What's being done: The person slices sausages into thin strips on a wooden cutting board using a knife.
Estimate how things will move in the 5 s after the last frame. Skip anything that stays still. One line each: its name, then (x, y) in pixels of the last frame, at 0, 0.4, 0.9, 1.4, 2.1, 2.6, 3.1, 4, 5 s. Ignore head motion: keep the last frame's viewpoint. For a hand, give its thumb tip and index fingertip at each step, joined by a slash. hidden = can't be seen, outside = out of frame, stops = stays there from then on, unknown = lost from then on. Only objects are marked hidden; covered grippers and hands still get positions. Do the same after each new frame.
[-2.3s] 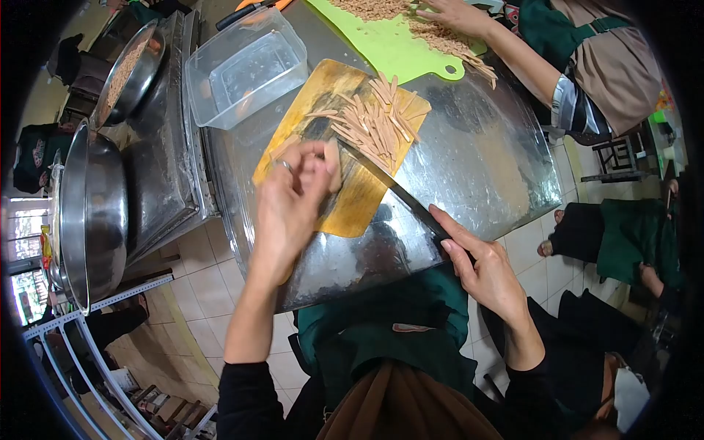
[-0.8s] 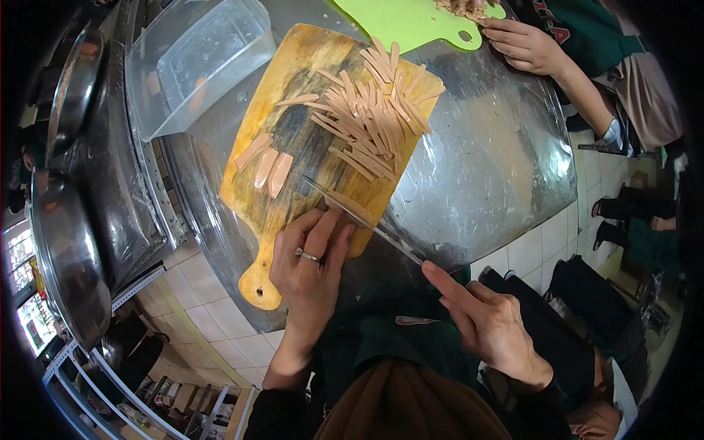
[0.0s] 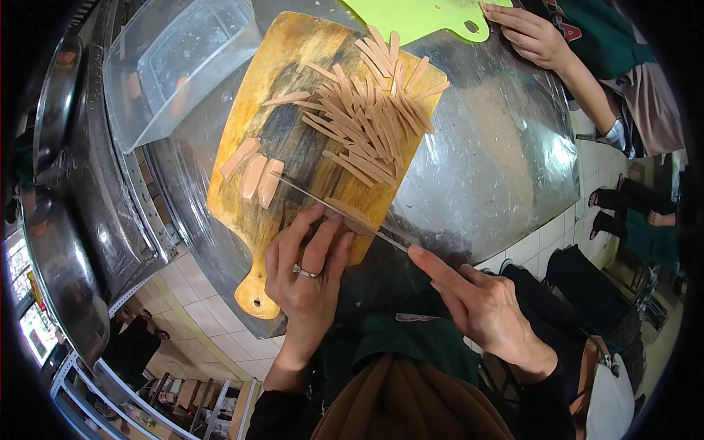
kitchen knife with black handle: (365, 227) (371, 231) (382, 200) (382, 240) (370, 232) (386, 208) (388, 214) (381, 218) (375, 228)
flat sausage slice: (269, 183) (269, 183) (269, 183) (269, 183) (269, 183) (269, 183) (270, 179) (285, 181) (327, 216)
left hand: (342, 235)/(333, 217) (340, 236)/(332, 218) (341, 237)/(332, 219) (339, 235)/(329, 220) (339, 233)/(327, 218) (328, 237)/(315, 222) (262, 216)/(256, 197) (290, 197)/(269, 174) (338, 256)/(323, 219)
right hand: (443, 292)/(416, 247) (442, 293)/(416, 254) (451, 267)/(429, 228) (448, 304)/(429, 269) (441, 294)/(419, 257) (452, 279)/(436, 242) (453, 278)/(433, 242) (444, 270)/(424, 235) (447, 283)/(423, 250)

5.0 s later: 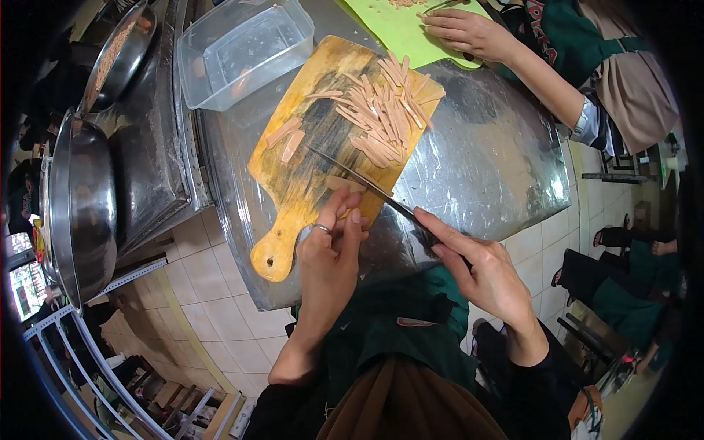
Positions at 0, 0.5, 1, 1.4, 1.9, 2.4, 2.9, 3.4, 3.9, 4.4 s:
kitchen knife with black handle: (384, 197) (388, 188) (382, 209) (383, 216) (375, 187) (379, 211) (378, 213) (379, 216) (374, 187) (379, 196)
left hand: (351, 214)/(342, 186) (341, 219)/(337, 189) (342, 219)/(340, 189) (340, 220)/(340, 196) (343, 221)/(342, 191) (342, 220)/(339, 193) (343, 220)/(340, 193) (342, 220)/(342, 194) (342, 220)/(340, 194) (324, 220)/(317, 206)
right hand: (444, 254)/(423, 217) (453, 239)/(431, 203) (447, 265)/(426, 225) (450, 280)/(424, 232) (431, 243)/(409, 196) (440, 270)/(420, 226) (439, 274)/(418, 224) (437, 278)/(414, 228) (434, 250)/(411, 201) (435, 264)/(416, 216)

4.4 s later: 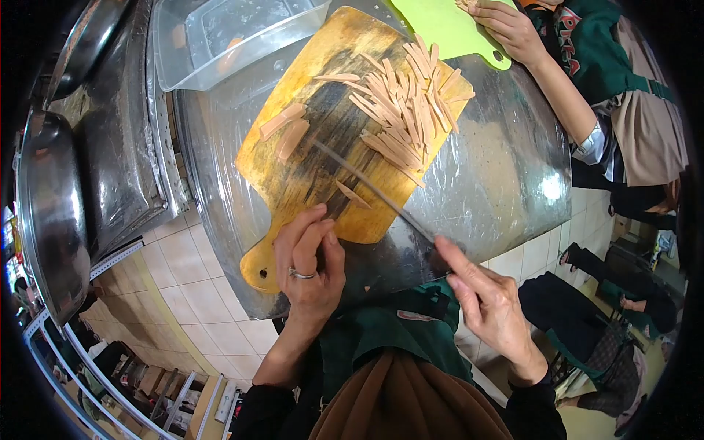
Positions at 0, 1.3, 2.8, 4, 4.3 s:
kitchen knife with black handle: (394, 206) (405, 203) (389, 237) (379, 216) (355, 191)
flat sausage slice: (292, 139) (358, 193) (358, 208) (357, 203) (356, 200)
left hand: (328, 228)/(324, 215) (357, 233)/(357, 206) (348, 225)/(354, 202) stops
right hand: (447, 281)/(438, 236) (458, 276)/(449, 236) (464, 313)/(436, 264) (444, 292)/(428, 235) (423, 262)/(404, 204)

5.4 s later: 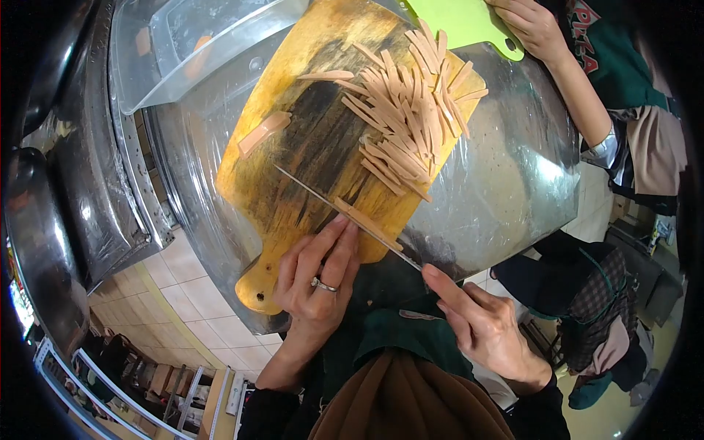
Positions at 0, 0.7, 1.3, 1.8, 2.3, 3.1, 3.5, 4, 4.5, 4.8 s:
kitchen knife with black handle: (375, 234) (377, 235) (366, 212) (361, 214) (369, 200) (362, 184) (361, 200) (373, 240) (372, 258) (371, 253)
left hand: (346, 240)/(350, 224) (345, 238)/(350, 221) (348, 242)/(352, 225) (348, 241)/(352, 218) (348, 247)/(340, 221) (350, 248)/(340, 219) (346, 248)/(342, 225) (319, 278)/(311, 264) (284, 287)/(281, 272) (330, 272)/(335, 257)
right hand: (445, 308)/(427, 263) (446, 308)/(429, 262) (430, 274)/(408, 234) (442, 274)/(426, 226) (432, 259)/(422, 213) (415, 255)/(406, 205) (418, 266)/(408, 225) (429, 276)/(448, 243) (419, 282)/(436, 260) (423, 280)/(436, 258)

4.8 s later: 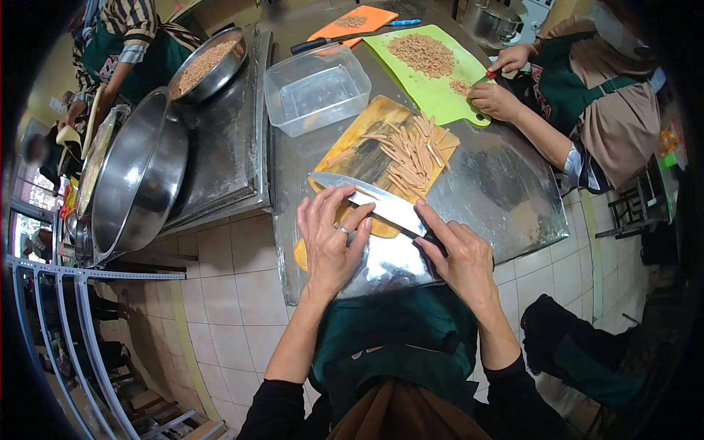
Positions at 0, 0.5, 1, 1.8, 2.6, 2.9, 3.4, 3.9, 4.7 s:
kitchen knife with black handle: (387, 206) (439, 211) (464, 232) (415, 247) (411, 234) (404, 231) (409, 223) (410, 236) (399, 236)
flat sausage slice: hidden hidden hidden (348, 206) (360, 222) (371, 223) (376, 219) (374, 225) (373, 226)
left hand: (364, 221)/(367, 205) (348, 186)/(349, 175) (362, 202)/(364, 188) (344, 207)/(343, 203) (355, 231)/(348, 231) (372, 230)/(364, 232) (365, 228)/(361, 224) (365, 239)/(367, 224) (367, 247)/(375, 224)
right hand: (423, 244)/(421, 203) (469, 248)/(470, 213) (489, 272)/(488, 244) (459, 282)/(455, 259) (452, 268)/(447, 246) (447, 267)/(441, 247) (449, 258)/(444, 236) (451, 272)/(445, 247) (450, 276)/(434, 247)

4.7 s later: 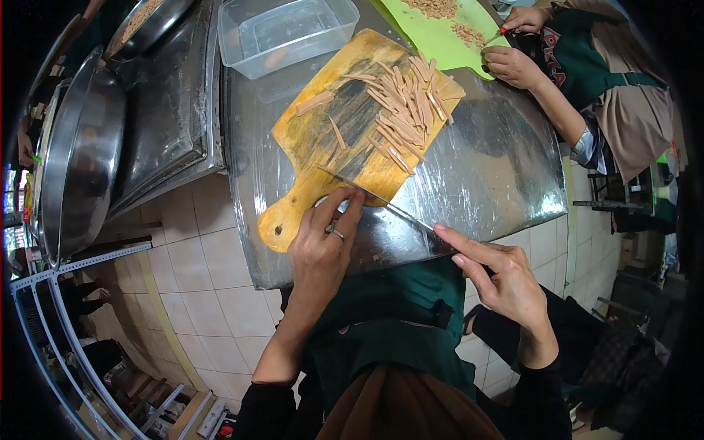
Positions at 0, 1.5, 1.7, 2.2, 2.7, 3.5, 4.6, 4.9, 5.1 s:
kitchen knife with black handle: (394, 208) (393, 225) (389, 223) (385, 213) (370, 205) (373, 195) (377, 145) (377, 142) (398, 159)
long sausage slice: (315, 102) (315, 102) (315, 102) (315, 102) (315, 102) (315, 102) (343, 142) (344, 147) (348, 149)
left hand: (351, 219)/(362, 192) (344, 226)/(357, 203) (344, 222)/(356, 200) (334, 227)/(350, 198) (336, 222)/(351, 193) (299, 204)/(303, 180) (365, 155)/(350, 144) (366, 181)/(360, 163) (347, 188)/(349, 168)
right hand: (456, 261)/(440, 227) (467, 281)/(436, 228) (461, 278)/(430, 224) (452, 270)/(427, 216) (434, 252)/(411, 208) (442, 245)/(418, 207) (440, 189)/(421, 160) (440, 204)/(424, 173) (450, 216)/(436, 175)

